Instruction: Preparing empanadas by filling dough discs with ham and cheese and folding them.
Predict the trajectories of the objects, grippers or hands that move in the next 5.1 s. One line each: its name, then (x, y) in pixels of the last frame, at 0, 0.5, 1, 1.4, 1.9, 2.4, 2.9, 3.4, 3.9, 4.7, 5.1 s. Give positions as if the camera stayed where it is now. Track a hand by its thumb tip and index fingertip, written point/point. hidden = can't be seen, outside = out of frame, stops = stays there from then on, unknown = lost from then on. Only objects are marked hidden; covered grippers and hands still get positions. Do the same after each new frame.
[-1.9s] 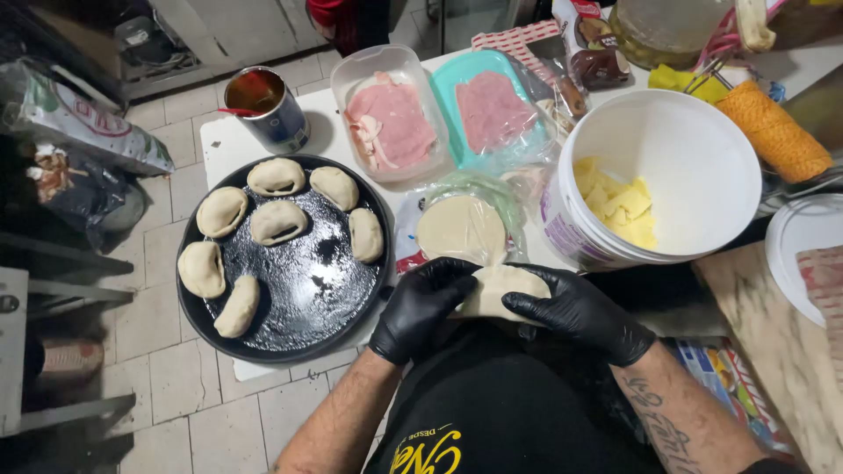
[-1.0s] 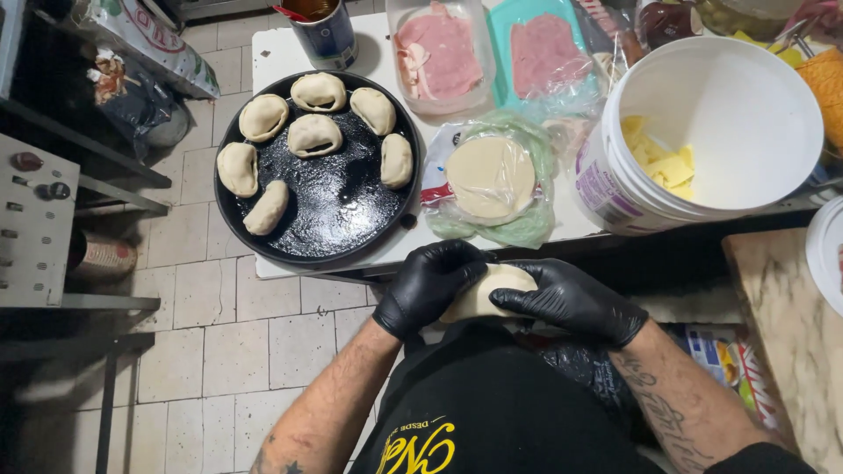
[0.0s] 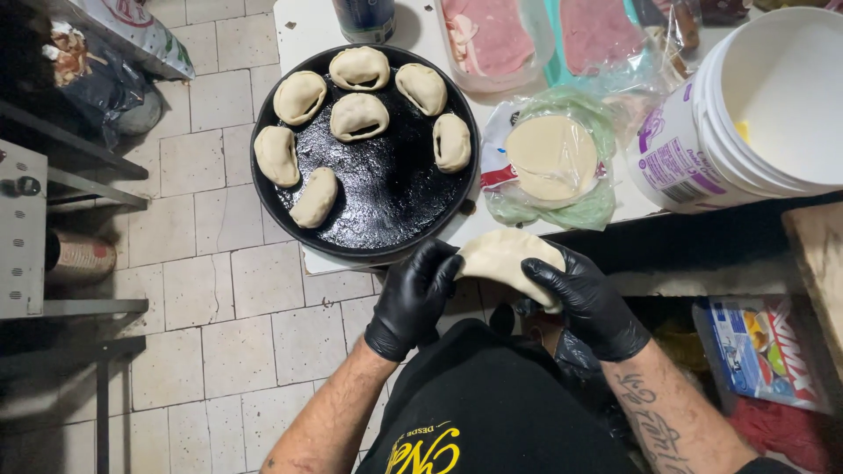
folded raw empanada: (510, 258) (498, 280) (472, 288) (480, 282) (493, 292) (485, 280) (481, 324) (467, 325) (458, 323) (439, 290) (450, 255)
left hand: (459, 261)/(454, 260) (503, 327)/(502, 250) (490, 301)/(471, 258) (475, 304)/(462, 249) (483, 312)/(485, 270) (455, 335)/(454, 219) (481, 292)/(524, 298) (481, 289)/(504, 304) (465, 281)/(496, 293) (401, 246)/(452, 227) (399, 250)/(421, 222)
right hand: (531, 267)/(519, 251) (513, 296)/(501, 259) (507, 285)/(490, 253) (518, 265)/(488, 251) (517, 273)/(485, 256) (496, 302)/(498, 257) (500, 338)/(474, 284) (520, 306)/(484, 256) (516, 294)/(488, 248) (510, 342)/(478, 295) (503, 246)/(490, 222)

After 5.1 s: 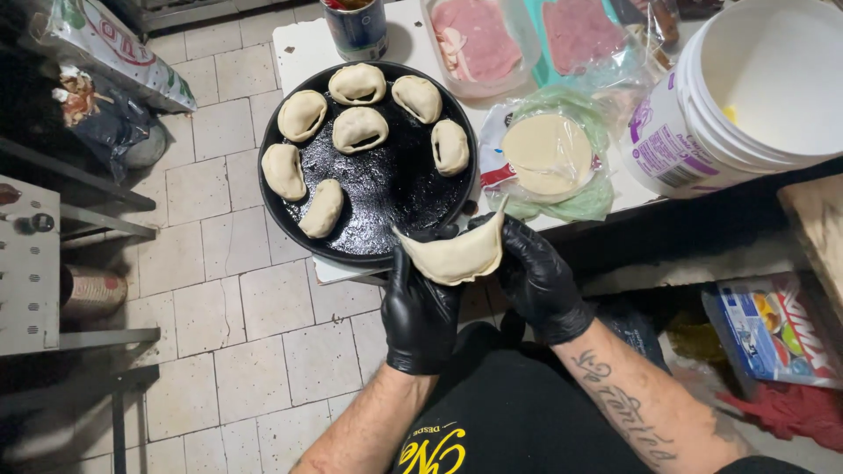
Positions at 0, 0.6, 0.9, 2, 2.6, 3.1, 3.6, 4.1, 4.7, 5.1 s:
folded raw empanada: (456, 254) (480, 273) (489, 278) (481, 291) (465, 295) (458, 285) (467, 292) (458, 288) (462, 279) (474, 276)
left hand: (407, 252)/(426, 224) (460, 284)/(462, 259) (468, 270)/(482, 250) (467, 282)/(479, 260) (450, 253)/(462, 260) (459, 267)/(458, 255) (475, 275)/(471, 257) (471, 272)/(462, 252) (473, 283)/(461, 256) (490, 287)/(480, 240)
right hand: (505, 242)/(491, 221) (494, 246)/(482, 240) (491, 261)/(480, 250) (490, 291)/(482, 264) (482, 291)/(478, 286) (479, 288)/(480, 282) (491, 291)/(480, 294) (482, 303)/(480, 307) (488, 288)/(481, 275) (486, 268)/(469, 246)

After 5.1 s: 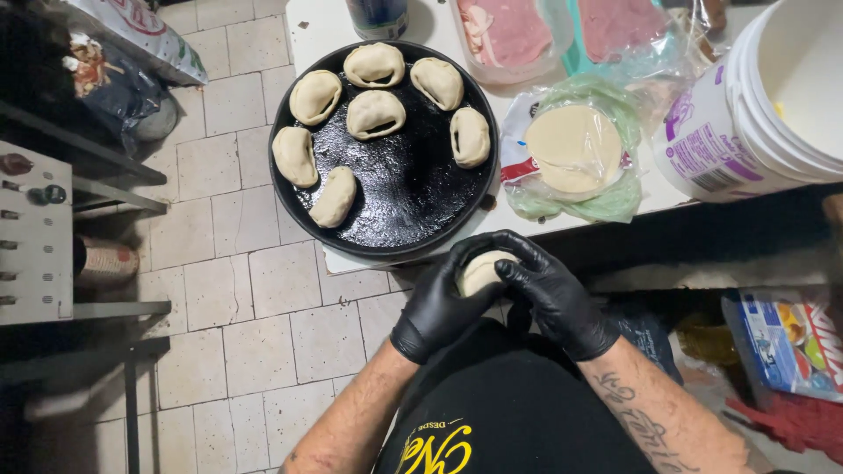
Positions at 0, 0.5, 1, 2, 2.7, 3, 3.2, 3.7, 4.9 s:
folded raw empanada: (485, 271) (486, 242) (456, 237) (423, 143) (411, 138) stops
round dough disc: hidden hidden hidden hidden hidden hidden hidden (619, 129) (560, 150)
clear plastic separator sheet: (576, 149) (576, 149) (576, 149) (576, 149) (576, 149) (576, 149) (585, 129) (666, 35) hidden
left hand: (502, 287)/(495, 236) (473, 264)/(460, 221) (445, 243)/(443, 210) (353, 194)/(330, 172) (368, 187)/(343, 151) (525, 189)/(535, 165) (588, 157)/(589, 116) (657, 10)/outside (533, 130)/(530, 103)
right hand: (499, 267)/(482, 241) (499, 239)/(488, 216) (457, 259)/(443, 202) (419, 164)/(409, 106) (411, 183)/(409, 126) (576, 165)/(578, 129) (611, 154)/(611, 148) (673, 160)/(699, 111) (560, 108)/(563, 95)

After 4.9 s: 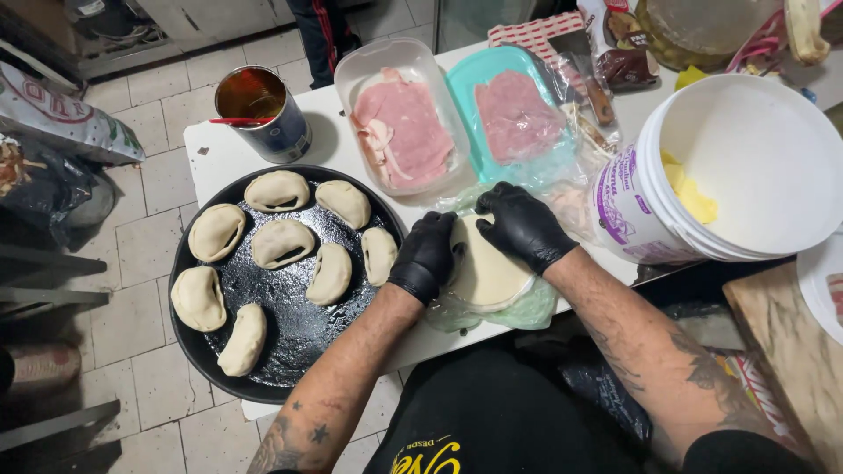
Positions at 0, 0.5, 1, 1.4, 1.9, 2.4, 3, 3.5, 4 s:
round dough disc: (487, 267) (489, 265) (487, 266) (488, 267) (488, 261) (487, 266) (607, 275) (471, 307) (499, 298)
left hand: (460, 245)/(455, 217) (464, 240)/(459, 215) (464, 234)/(465, 214) (461, 229)/(466, 222) (462, 264)/(467, 238) (468, 312)/(473, 256) (476, 340)/(477, 257) (503, 325)/(493, 257) (486, 303)/(459, 256)
right hand: (481, 226)/(484, 212) (483, 219)/(485, 213) (483, 235)/(477, 209) (487, 233)/(482, 218) (497, 259)/(495, 244) (524, 284)/(500, 273) (635, 246)/(611, 218) (517, 331)/(504, 299) (529, 295)/(521, 285)

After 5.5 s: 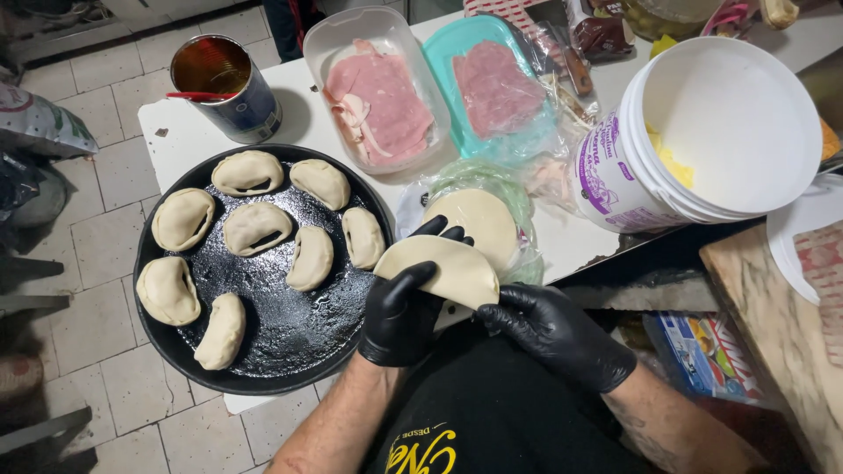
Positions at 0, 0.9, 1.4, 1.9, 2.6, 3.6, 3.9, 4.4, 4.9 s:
round dough disc: (441, 267) (419, 265) (468, 330) (441, 375) (451, 282) (467, 267) (500, 203) (510, 115) (510, 115)
left hand: (429, 269)/(445, 222) (398, 260)/(429, 237) (470, 339)/(468, 321) (457, 361)/(456, 346) (463, 291)/(438, 233) (434, 260)/(438, 251) (473, 194)/(471, 190) (428, 74)/(432, 76) (369, 118)/(359, 109)
right hand: (488, 315)/(477, 305) (466, 328)/(459, 320) (490, 325)/(480, 305) (481, 349)/(474, 342) (482, 297)/(466, 279) (497, 272)/(489, 257) (527, 213)/(515, 201) (537, 163)/(530, 154) (531, 220)/(521, 207)

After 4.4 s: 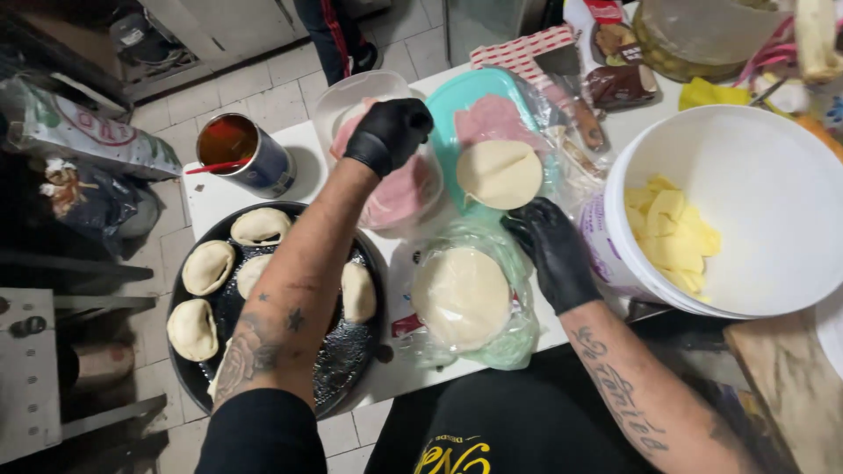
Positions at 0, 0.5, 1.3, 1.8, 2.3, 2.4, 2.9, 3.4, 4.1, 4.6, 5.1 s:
pink ham slice: (399, 184) (399, 184) (399, 184) (399, 184) (399, 184) (399, 184) (399, 184) (399, 184) (394, 172) (391, 169) (364, 181)
small pale ham scrap: (352, 168) (352, 169) (338, 128) (557, 206) hidden hidden hidden hidden hidden hidden hidden
left hand: (423, 127)/(427, 128) (367, 168)/(360, 158) (348, 125)/(346, 124) (551, 201)/(555, 198) (365, 134)/(364, 130) (360, 140)/(360, 136) (363, 106)/(366, 105) (388, 126)/(394, 123) (388, 129)/(389, 123) (389, 129)/(387, 124) (379, 162)/(380, 147)
right hand: (531, 216)/(525, 206) (516, 280)/(508, 263) (520, 297)/(511, 287) (544, 321)/(534, 303) (541, 332)/(530, 318) (536, 330)/(527, 316) (546, 334)/(538, 318) (540, 331)/(532, 315) (543, 332)/(534, 316) (541, 331)/(532, 317) (500, 281)/(501, 252)

